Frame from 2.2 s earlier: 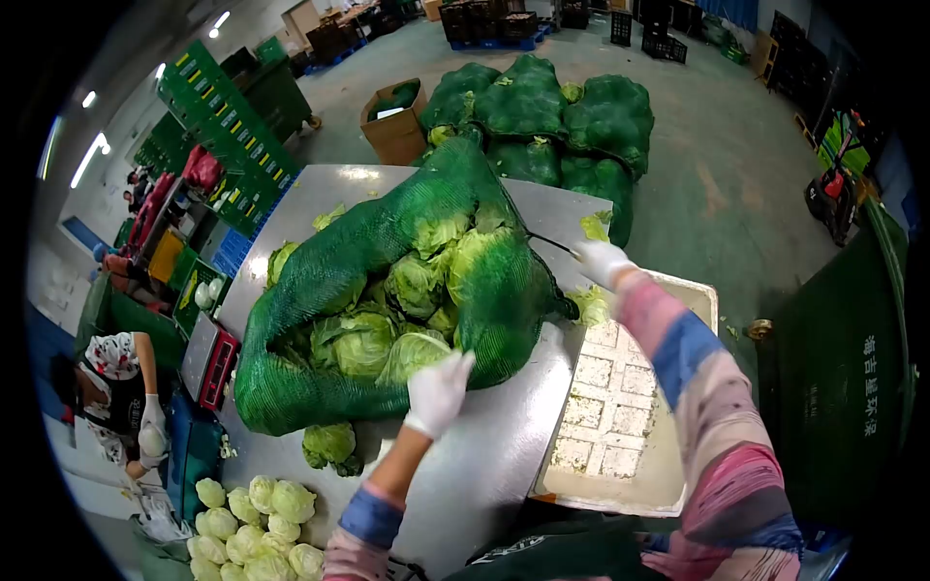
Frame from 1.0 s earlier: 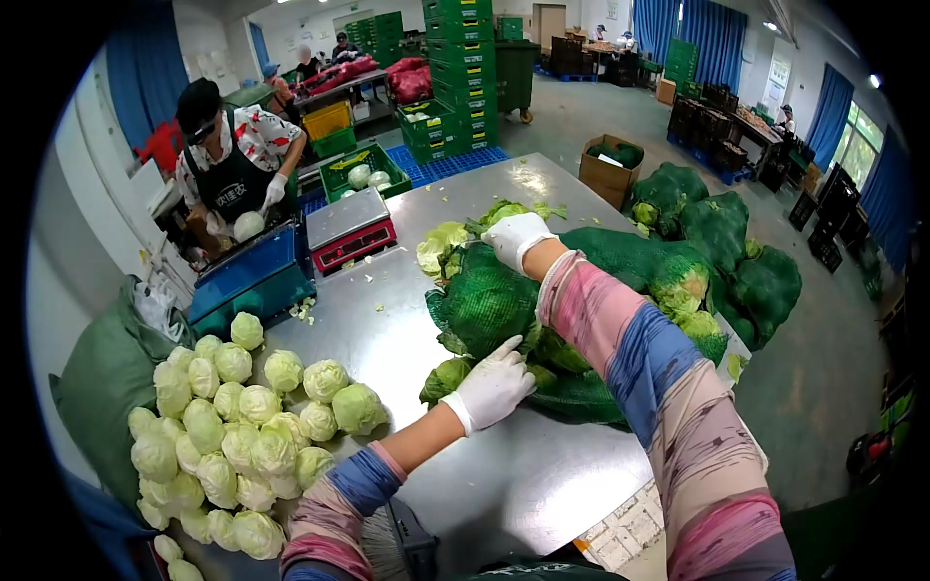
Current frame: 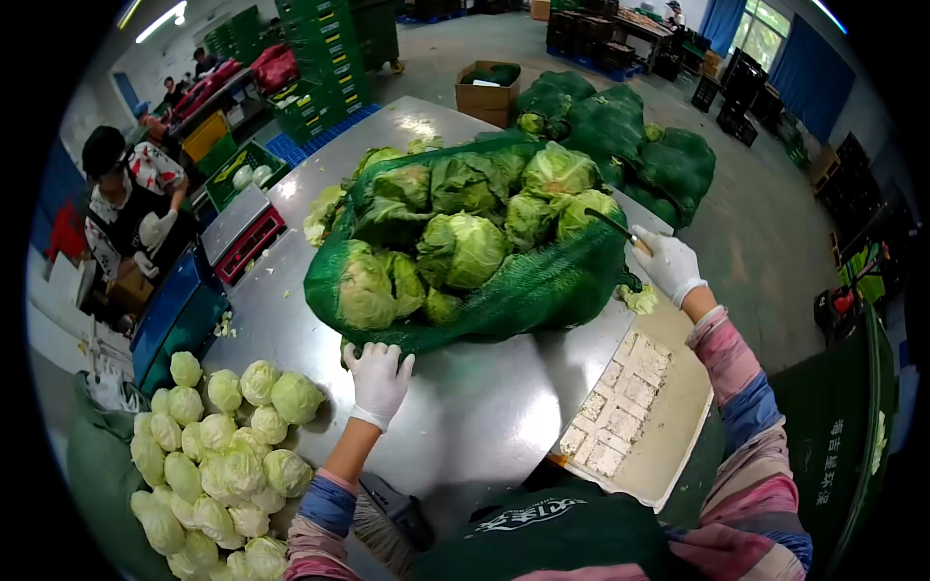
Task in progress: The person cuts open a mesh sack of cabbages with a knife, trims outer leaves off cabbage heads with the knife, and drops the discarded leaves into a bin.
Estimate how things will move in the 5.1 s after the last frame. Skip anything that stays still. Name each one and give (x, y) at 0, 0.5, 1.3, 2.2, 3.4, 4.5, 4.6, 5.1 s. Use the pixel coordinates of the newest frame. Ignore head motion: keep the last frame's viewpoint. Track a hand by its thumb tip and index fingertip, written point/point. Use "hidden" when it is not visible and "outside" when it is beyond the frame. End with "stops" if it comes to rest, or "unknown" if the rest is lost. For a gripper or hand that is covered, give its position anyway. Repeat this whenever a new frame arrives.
knife with wooden handle: (616, 228) (574, 274) hidden (529, 388) (609, 356) (603, 424) (587, 417) (599, 368)
small green cabbage: (369, 349) (369, 349) (369, 349) (374, 351) (554, 403) (539, 415) (543, 411) (546, 423)
left hand: (411, 359)/(397, 360) (503, 330)/(489, 332) (421, 379)/(414, 378) (384, 346)/(351, 329) (562, 410)/(542, 384) (564, 436)/(532, 396) (569, 434)/(542, 391) (562, 449)/(544, 400)
right hand: (635, 248)/(634, 229) (588, 315)/(589, 286) (646, 311)/(645, 294) (538, 408)/(546, 404) (589, 387)/(594, 387) (588, 428)/(598, 419) (573, 420)/(589, 410) (595, 395)/(605, 387)

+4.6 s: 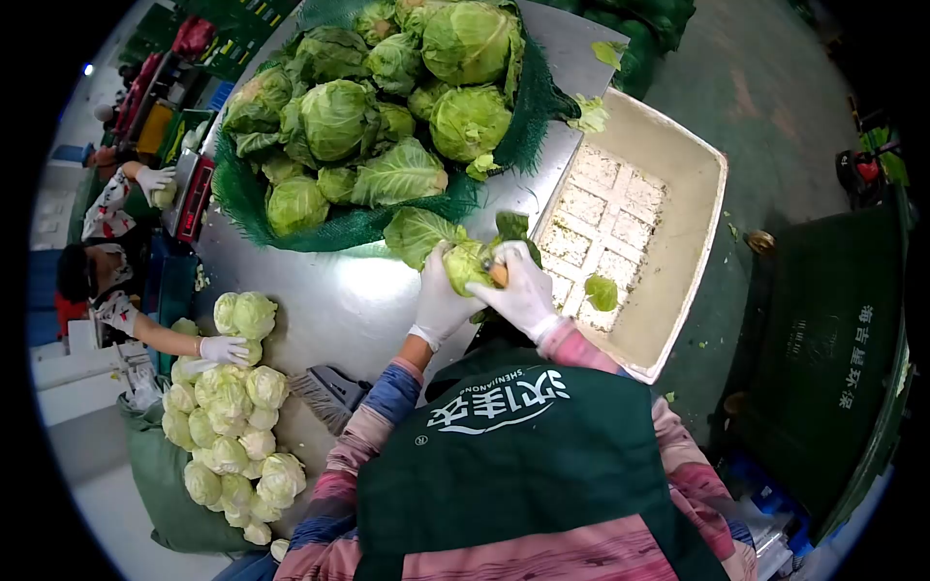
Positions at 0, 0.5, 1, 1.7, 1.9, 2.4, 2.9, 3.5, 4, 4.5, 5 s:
knife with wooden handle: (496, 272) (530, 206) (516, 291) (490, 269) (474, 287) (544, 268) (579, 260) (509, 242) (609, 251) (505, 249) (501, 263)
small green cabbage: (466, 267) (461, 285) (456, 274) (448, 285) (434, 295) (456, 284) (472, 268) (508, 263) (483, 270) (477, 277) (489, 278)
left hand: (490, 294)/(448, 246) (482, 314)/(448, 256) (482, 293)/(433, 248) (463, 307)/(423, 257) (455, 282)/(416, 263) (463, 291)/(432, 274) (491, 284)/(446, 246) (520, 286)/(484, 232) (489, 304)/(448, 248) (484, 270)/(456, 259) (510, 287)/(463, 249)
right hand: (475, 278)/(499, 263) (526, 240)/(546, 229) (515, 301)/(524, 292) (500, 293)/(506, 274) (485, 305)/(475, 269) (543, 281)/(548, 265) (573, 259)/(595, 232) (517, 268)/(533, 237) (600, 251)/(607, 239) (496, 263)/(512, 261) (505, 281)/(517, 255)

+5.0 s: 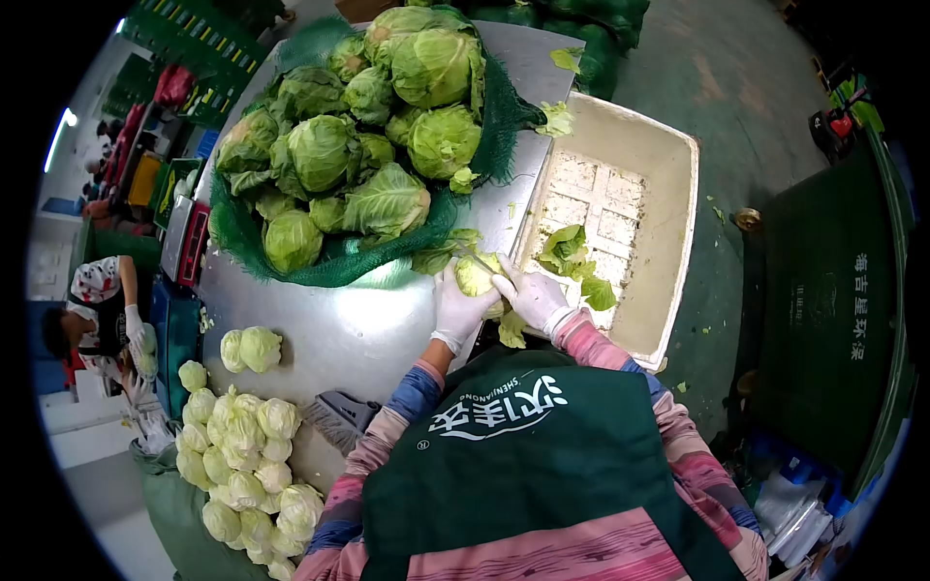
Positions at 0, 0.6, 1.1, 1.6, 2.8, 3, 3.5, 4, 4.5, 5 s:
knife with wooden handle: (488, 267) (555, 234) (489, 258) (562, 241) (512, 239) (438, 264) (508, 261) (472, 251) (461, 280) (423, 281)
small green cabbage: (477, 279) (462, 295) (471, 287) (451, 293) (429, 288) (453, 300) (429, 292) (440, 296) (317, 340) (405, 310)
left hand: (500, 289)/(452, 260) (456, 310)/(436, 291) (490, 313)/(444, 266) (451, 319)/(425, 281) (401, 294)/(427, 275) (428, 291)/(445, 270) (400, 293)/(432, 270) (382, 294)/(439, 273) (288, 355)/(313, 327) (378, 309)/(400, 288)
right hand: (494, 282)/(503, 258) (554, 248)/(569, 228) (474, 282)/(488, 267) (555, 269)/(578, 248) (501, 265)/(511, 230) (458, 299)/(455, 259) (497, 276)/(502, 231) (470, 284)/(469, 271) (457, 300)/(456, 290) (430, 313)/(433, 275)

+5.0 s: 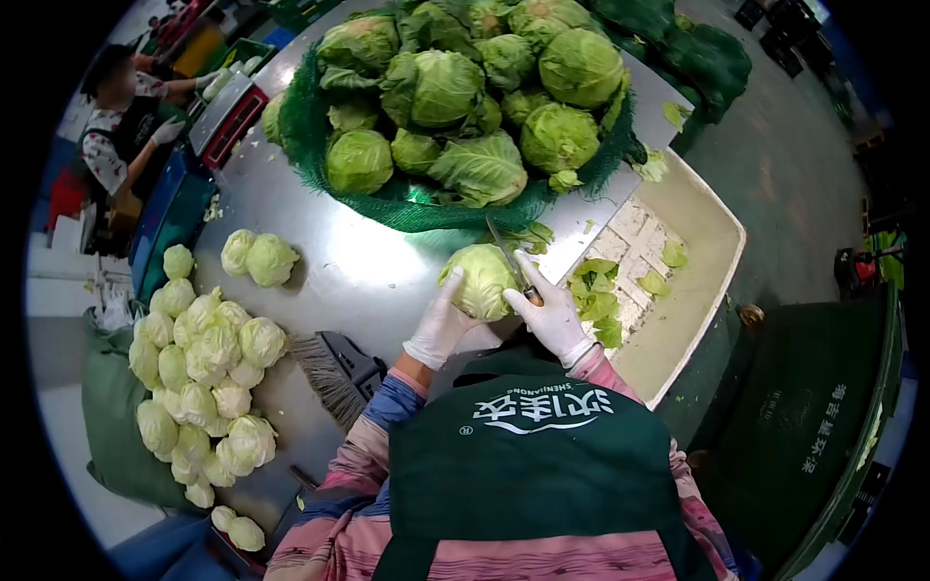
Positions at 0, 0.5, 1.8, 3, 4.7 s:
knife with wooden handle: (511, 261) (542, 279) (553, 276) (598, 245) (561, 275)
small green cabbage: (481, 282) (514, 286) (503, 309) (468, 231) hidden
left hand: (461, 271)/(478, 258) (524, 313)/(492, 255) (520, 324)/(502, 279) (465, 246)/(437, 199) (346, 148)/(347, 137)
right hand: (510, 295)/(520, 259) (541, 284)/(542, 278) (526, 298)/(558, 251) (571, 272)/(599, 229) (549, 305)/(547, 294)

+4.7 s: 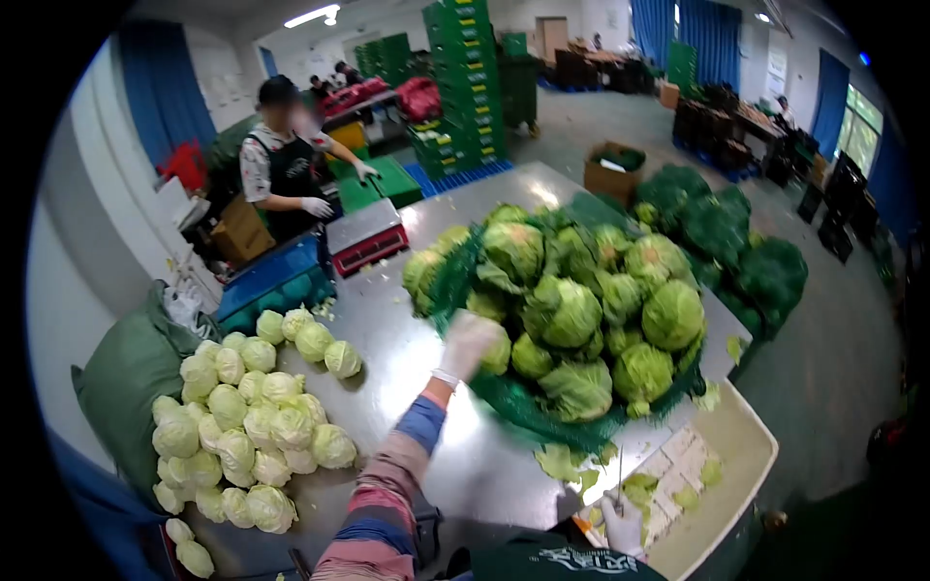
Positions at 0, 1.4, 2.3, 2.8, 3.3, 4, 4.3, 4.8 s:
knife with wooden handle: (619, 482) (633, 450) (636, 469) (637, 478) (612, 482) (636, 481) (635, 473) (633, 460)
leafy green cabbage: (577, 389) (594, 470) (590, 475) (597, 470) (594, 471) (606, 471) (604, 470) (620, 468)
left hand: (491, 342)/(496, 335) (608, 497)/(600, 470) (591, 506)/(584, 459) (605, 498)/(581, 442) (597, 498)/(589, 448) (611, 518)/(606, 474) (608, 493)/(583, 452) (619, 499)/(617, 446)
right hand: (604, 502)/(604, 495) (619, 478)/(644, 451) (635, 495)/(638, 493) (637, 496)/(640, 486) (611, 492)/(615, 488) (628, 488)/(642, 459) (658, 483)/(673, 457) (636, 480)/(648, 458)

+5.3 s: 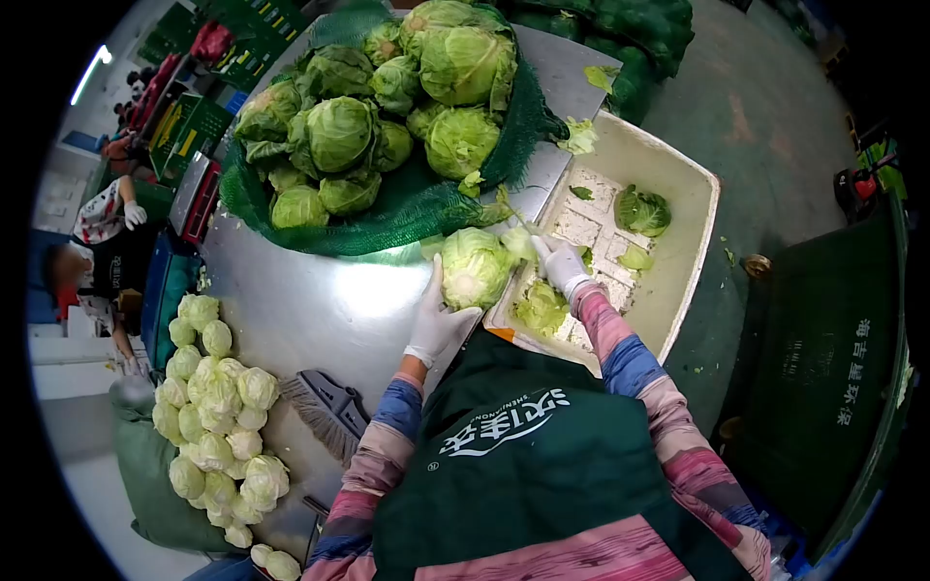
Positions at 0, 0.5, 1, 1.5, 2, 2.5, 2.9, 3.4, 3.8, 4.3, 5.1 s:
knife with wooden handle: (529, 232) (497, 232) (487, 244) (503, 236) (512, 236) (529, 243) (494, 229) (516, 252) (550, 231) (474, 257) (512, 279)
leafy green cabbage: (475, 267) (478, 275) (469, 262) (477, 262) (458, 257) (474, 260) (479, 271) (472, 270) (474, 279) (473, 273) (454, 297)
left hand: (478, 311)/(437, 258) (492, 309)/(445, 248) (484, 282)/(440, 243) (490, 287)/(450, 246) (453, 276)/(422, 248) (488, 283)/(437, 242) (486, 296)/(445, 246) (491, 287)/(436, 241) (474, 310)/(443, 255) (488, 299)/(452, 250) (454, 308)/(432, 282)
right hand: (532, 240)/(531, 236) (488, 241)/(496, 226) (497, 264)/(501, 240) (503, 249)/(507, 232) (526, 258)/(527, 245) (525, 259)/(533, 228) (503, 242)/(502, 224) (501, 259)/(523, 220) (543, 248)/(555, 240) (489, 275)/(493, 241) (507, 280)/(512, 273)

